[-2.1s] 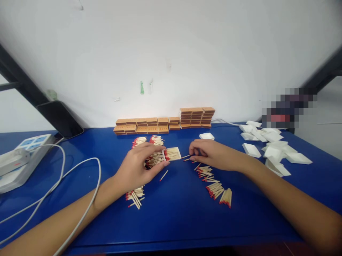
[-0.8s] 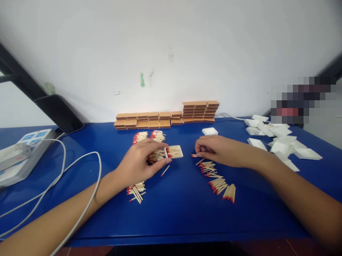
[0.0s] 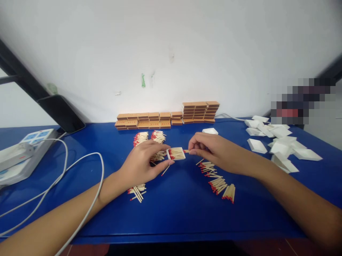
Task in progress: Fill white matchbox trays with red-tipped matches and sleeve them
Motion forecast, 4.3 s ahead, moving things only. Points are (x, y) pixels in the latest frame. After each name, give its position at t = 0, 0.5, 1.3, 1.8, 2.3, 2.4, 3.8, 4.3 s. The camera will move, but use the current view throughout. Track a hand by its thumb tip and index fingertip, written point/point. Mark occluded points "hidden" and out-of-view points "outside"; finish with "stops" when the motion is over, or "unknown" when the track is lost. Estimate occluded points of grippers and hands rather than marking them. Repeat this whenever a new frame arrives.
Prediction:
white matchbox tray: (176, 154) (181, 159) (171, 147) (170, 150) (164, 140) (164, 140) hidden hidden
orange matchbox sleeve: (189, 103) (189, 103) (189, 103) (186, 106) (184, 140) (185, 139) (171, 154) hidden
small bunch of red-tipped matches: (186, 151) (180, 156) hidden hidden hidden hidden hidden hidden
left hand: (173, 162)/(172, 149) (179, 168)/(178, 154) (167, 155)/(165, 143) (168, 158)/(165, 146) (162, 147)/(158, 138) (161, 147)/(158, 137) (174, 171)/(170, 152) (139, 125)/(140, 120)
right hand: (190, 150)/(192, 153) (183, 155)/(184, 157) (192, 121)/(193, 118) (189, 106)/(187, 106) (188, 146)/(187, 142) (189, 146)/(186, 138) (176, 163)/(170, 149) (187, 138)/(180, 134)

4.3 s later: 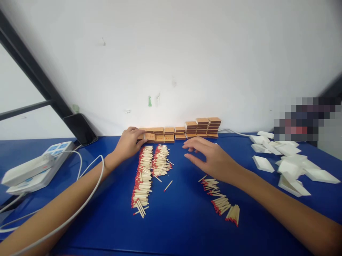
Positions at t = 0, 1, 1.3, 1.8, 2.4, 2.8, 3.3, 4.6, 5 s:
white matchbox tray: (212, 148) (212, 148) (212, 148) (212, 148) (212, 148) (211, 147) (190, 172) (177, 173) (173, 165)
left hand: (145, 139)/(147, 134) (147, 137)/(149, 134) (149, 142)/(150, 142) (150, 151)/(153, 144) (152, 154)/(154, 147) (153, 155)/(155, 149) (163, 166)/(167, 158) (172, 181)/(175, 166) (169, 173)/(170, 159)
right hand: (188, 155)/(183, 150) (201, 142)/(198, 144) (245, 131)/(253, 133) (259, 142)/(271, 145) (257, 142)/(267, 144) (217, 150)/(217, 150) (193, 160)/(188, 162) (186, 181)/(182, 169) (213, 181)/(209, 178)

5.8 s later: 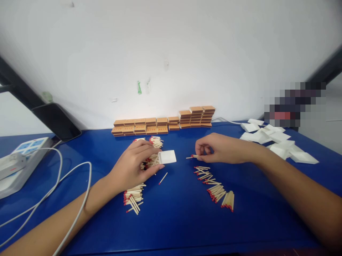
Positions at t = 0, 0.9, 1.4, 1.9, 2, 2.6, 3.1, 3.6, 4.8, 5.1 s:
white matchbox tray: (167, 157) (170, 159) (172, 161) (170, 159) (170, 159) (170, 155) (170, 155) (169, 155) (166, 150) (166, 150)
small bunch of red-tipped matches: (194, 156) (180, 152) (174, 156) (170, 153) (170, 153) (174, 144) (172, 145) (168, 146) hidden hidden
left hand: (163, 166)/(164, 151) (166, 169)/(167, 154) (167, 171)/(168, 156) (166, 168)/(166, 154) (165, 168)/(166, 154) (166, 165)/(166, 150) (166, 165)/(166, 149) (167, 165)/(167, 149) (163, 159)/(161, 145) (163, 159)/(161, 145)
right hand: (199, 160)/(203, 160) (183, 156)/(183, 155) (180, 155)/(179, 157) (176, 155)/(174, 155) (176, 155)/(174, 156) (178, 149)/(178, 147) (176, 151)/(176, 148) (175, 151)/(174, 148) (189, 161)/(191, 161) (185, 157)/(187, 159)

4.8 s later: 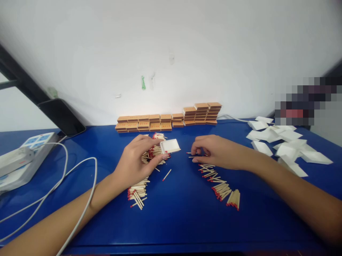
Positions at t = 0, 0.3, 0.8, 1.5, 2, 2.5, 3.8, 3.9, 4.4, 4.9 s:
red-tipped match: (191, 156) (191, 156) (191, 156) (191, 153) (183, 146) hidden hidden hidden hidden hidden
pair of red-tipped matches: hidden hidden (209, 155) (209, 155) (209, 155) (209, 155) (207, 152) (207, 153) (207, 151) (200, 149)
left hand: (167, 156)/(165, 141) (167, 156)/(165, 141) (167, 156)/(166, 142) (166, 156)/(165, 141) (170, 161)/(171, 146) (168, 159)/(167, 145) stops
right hand: (193, 159)/(195, 158) (189, 155)/(192, 156) (189, 144)/(191, 145) (192, 154)/(194, 154) (185, 146)/(187, 149) (205, 139)/(207, 141) (209, 153)/(216, 154) (207, 154)/(216, 155) (206, 154)/(211, 149) (200, 150)/(205, 151)

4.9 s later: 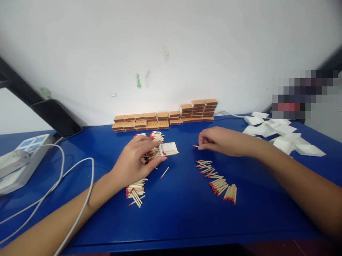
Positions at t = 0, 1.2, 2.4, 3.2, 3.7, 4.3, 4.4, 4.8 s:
white matchbox tray: (169, 149) (172, 150) (174, 157) (176, 157) (171, 151) (171, 153) (172, 154) (175, 155)
pair of red-tipped matches: (197, 146) (175, 151) hidden hidden hidden hidden hidden hidden
small bunch of red-tipped matches: (204, 161) hidden (184, 152) (177, 155) hidden hidden hidden hidden
small bunch of red-tipped matches: hidden hidden (201, 163) (198, 161) (197, 160) (188, 150) (185, 150) (177, 154)
left hand: (166, 159)/(164, 144) (168, 160)/(169, 144) (171, 166)/(173, 150) (172, 166)/(174, 150) (168, 160)/(169, 146) (169, 161)/(169, 146) (170, 163)/(171, 148) (172, 165)/(173, 149)
right hand: (197, 147)/(202, 148) (181, 149)/(186, 150) (188, 155)/(193, 156) (181, 154)/(182, 155) (203, 161)/(205, 162) (194, 152)/(197, 154) (190, 152)/(193, 154) (185, 149)/(186, 151)

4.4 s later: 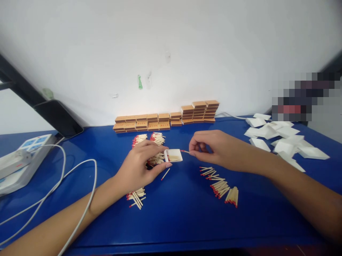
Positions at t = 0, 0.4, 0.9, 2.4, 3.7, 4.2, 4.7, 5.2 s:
small bunch of red-tipped matches: (185, 151) (178, 155) hidden hidden hidden hidden hidden hidden
small bunch of red-tipped matches: (214, 177) (214, 177) (214, 177) (214, 177) (214, 177) (211, 175) (207, 170) (195, 155)
right hand: (191, 153)/(194, 155) (186, 151)/(187, 152) (209, 167)/(209, 168) (212, 172)/(208, 170) (206, 169)/(206, 167) (219, 175)/(218, 177) (214, 173)/(217, 173) (195, 159)/(202, 160)

